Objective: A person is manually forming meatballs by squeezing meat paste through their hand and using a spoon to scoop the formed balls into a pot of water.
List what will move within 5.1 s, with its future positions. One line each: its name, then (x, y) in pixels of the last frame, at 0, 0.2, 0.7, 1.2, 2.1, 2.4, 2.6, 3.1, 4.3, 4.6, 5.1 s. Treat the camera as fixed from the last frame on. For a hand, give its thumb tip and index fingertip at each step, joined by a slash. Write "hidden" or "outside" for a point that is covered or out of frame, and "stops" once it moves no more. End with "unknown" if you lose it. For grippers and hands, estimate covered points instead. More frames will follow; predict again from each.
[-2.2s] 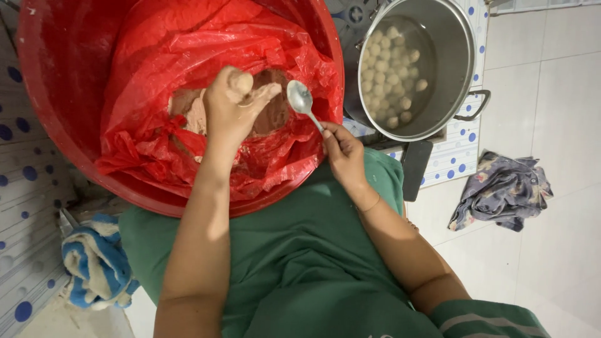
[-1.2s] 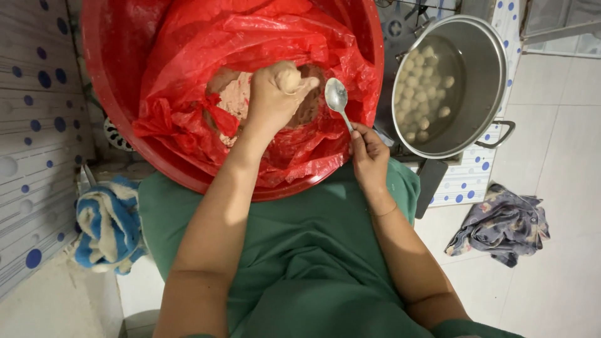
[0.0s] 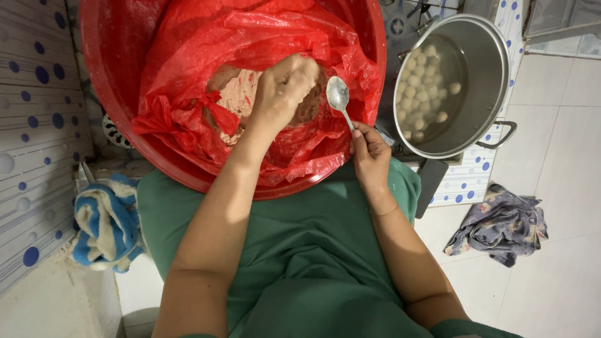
metal spoon: (342, 105) (342, 105) (342, 105) (360, 97) (312, 82) (312, 93) (315, 101) (424, 99) (426, 97) (470, 79) (423, 94)
handful of meat paste: (293, 77) (294, 75) (291, 79) (294, 79) hidden hidden hidden hidden hidden (291, 79) (298, 96)
raw meatball: hidden hidden hidden hidden (293, 78) (295, 86) (299, 90) (416, 82) hidden hidden hidden
left hand: (312, 67)/(313, 85) (326, 84)/(319, 67) (316, 82)/(290, 95) (328, 86)/(320, 72) (308, 91)/(305, 94) (300, 86)/(294, 90) (303, 87)/(297, 78) (301, 87)/(296, 89) (307, 89)/(297, 95) (307, 83)/(294, 90) (304, 79)/(291, 82)
right hand: (356, 131)/(350, 123) (356, 131)/(349, 123) (356, 131)/(350, 123) (377, 133)/(374, 120) (341, 121)/(332, 102) (335, 126)/(325, 114) (339, 124)/(329, 117) (433, 118)/(428, 110) (439, 112)/(434, 107) (468, 114)/(471, 98) (431, 119)/(429, 108)

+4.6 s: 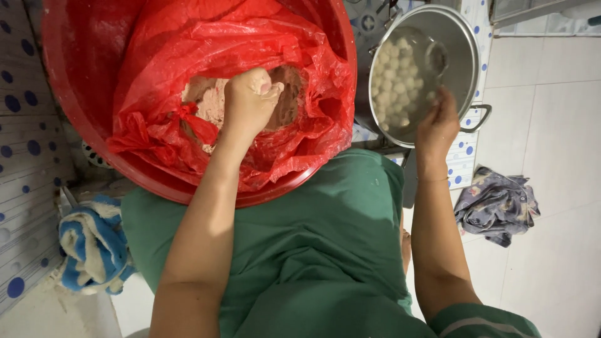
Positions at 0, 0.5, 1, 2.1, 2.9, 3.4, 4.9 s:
metal spoon: (439, 69) (394, 89) (300, 130) (283, 106) (323, 108) (328, 96) (325, 98)
handful of meat paste: (263, 86) (269, 102) hidden (269, 91) (260, 86) (271, 96) (260, 86)
left hand: (279, 89)/(267, 97) (274, 86)/(259, 90) (283, 96)/(302, 84) (259, 62)/(271, 76) (290, 90)/(263, 102) (287, 79)/(286, 82) (294, 90)/(273, 100)
right hand: (440, 103)/(441, 88) (405, 112)/(402, 101) (314, 134)/(301, 130) (334, 137)/(305, 115) (335, 135)/(332, 122) (337, 123)/(335, 112) (335, 124)/(333, 111)

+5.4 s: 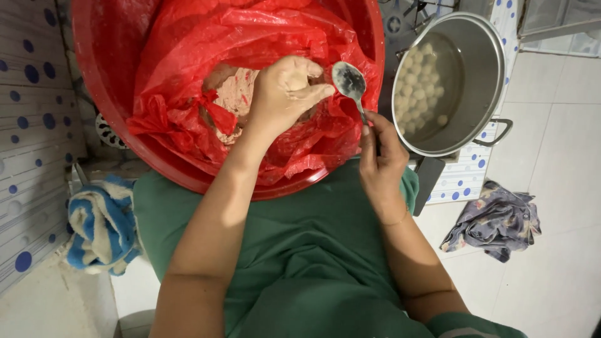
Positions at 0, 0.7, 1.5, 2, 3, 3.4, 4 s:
metal spoon: (355, 94) (319, 78) (377, 94) (421, 101) (307, 107) (309, 99) (291, 109)
handful of meat paste: (296, 81) hidden hidden hidden (286, 98) (278, 94) (276, 99)
raw meatball: hidden (291, 83) (371, 85) hidden hidden hidden hidden
left hand: (330, 92)/(320, 72) (321, 91)/(314, 96) (296, 90)/(298, 94) (299, 94)/(296, 95) (297, 64)/(286, 71) (287, 53)/(274, 63) (269, 42)/(278, 69)
right hand: (367, 129)/(367, 114) (347, 117)/(339, 97) (390, 121)/(387, 114) (429, 120)/(428, 113) (326, 131)/(316, 119) (326, 134)/(321, 115) (316, 149)/(306, 128)

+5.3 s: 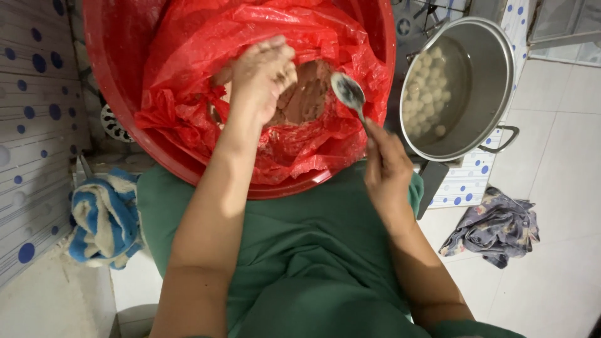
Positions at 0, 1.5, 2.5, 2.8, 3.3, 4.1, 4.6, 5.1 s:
metal spoon: (355, 102) (395, 129) (393, 127) stops
handful of meat paste: (285, 73) hidden (313, 104) (296, 103) (285, 95) (293, 94) (300, 112) (295, 96)
left hand: (289, 52)/(285, 41) (313, 113)/(307, 105) (324, 119)/(323, 106) (293, 80)/(288, 76) (288, 70)/(293, 64) (318, 88)/(301, 72) (322, 77)/(314, 79) (327, 87)/(293, 95)
right hand: (372, 141)/(369, 122) (397, 161)/(399, 147) (396, 158)/(398, 144) stops

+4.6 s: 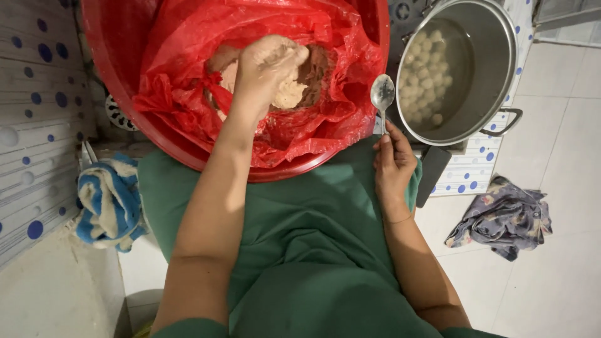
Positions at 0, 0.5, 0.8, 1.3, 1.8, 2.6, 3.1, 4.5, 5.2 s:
metal spoon: (383, 105) (384, 104) (383, 105) (383, 104) (382, 104) (382, 104) (382, 104) (297, 64) (355, 78)
handful of meat paste: (286, 89) (282, 74) (286, 87) (284, 77) (284, 79) (285, 86) (280, 73) (287, 92) (286, 69)
raw meatball: hidden hidden hidden hidden hidden hidden (275, 57) (281, 59) (346, 65)
left hand: (306, 53)/(299, 56) (313, 65)/(279, 72) (297, 40)/(299, 63) (306, 62)/(270, 75) (313, 61)/(303, 50) (306, 48)/(297, 63) (305, 62)/(275, 77) (292, 73)/(287, 78) (297, 73)/(284, 83)
right hand: (386, 136)/(387, 123) (387, 136)/(388, 122) (386, 136)/(388, 121) (387, 136)/(389, 122) (386, 135)/(388, 121) (385, 135)/(387, 121) (386, 136)/(388, 122) (328, 101)/(315, 79) (377, 106)/(370, 94)

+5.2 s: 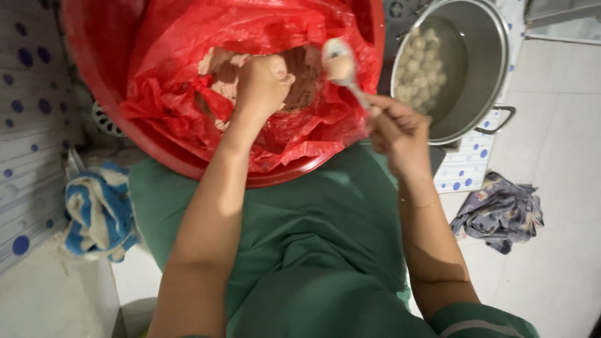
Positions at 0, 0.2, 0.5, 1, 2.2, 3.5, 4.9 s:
metal spoon: (349, 81) (421, 79) (418, 82) (406, 65) (330, 143) (359, 220) (372, 219)
handful of meat paste: (279, 71) (278, 74) (277, 76) (281, 98) (253, 92) (304, 222) (332, 263)
raw meatball: (340, 68) (414, 62) (405, 78) hidden hidden hidden hidden
left hand: (290, 75)/(277, 86) (291, 74)/(271, 84) (287, 78)/(282, 83) (300, 64)/(268, 66) (275, 65)/(263, 51) (337, 190)/(313, 214) (382, 238)/(360, 210)
right hand: (372, 110)/(365, 97) (432, 101)/(426, 91) (427, 99)/(424, 92) (421, 105)/(417, 91) (353, 166)/(340, 159) (383, 243)/(369, 230) (393, 243)/(381, 229)

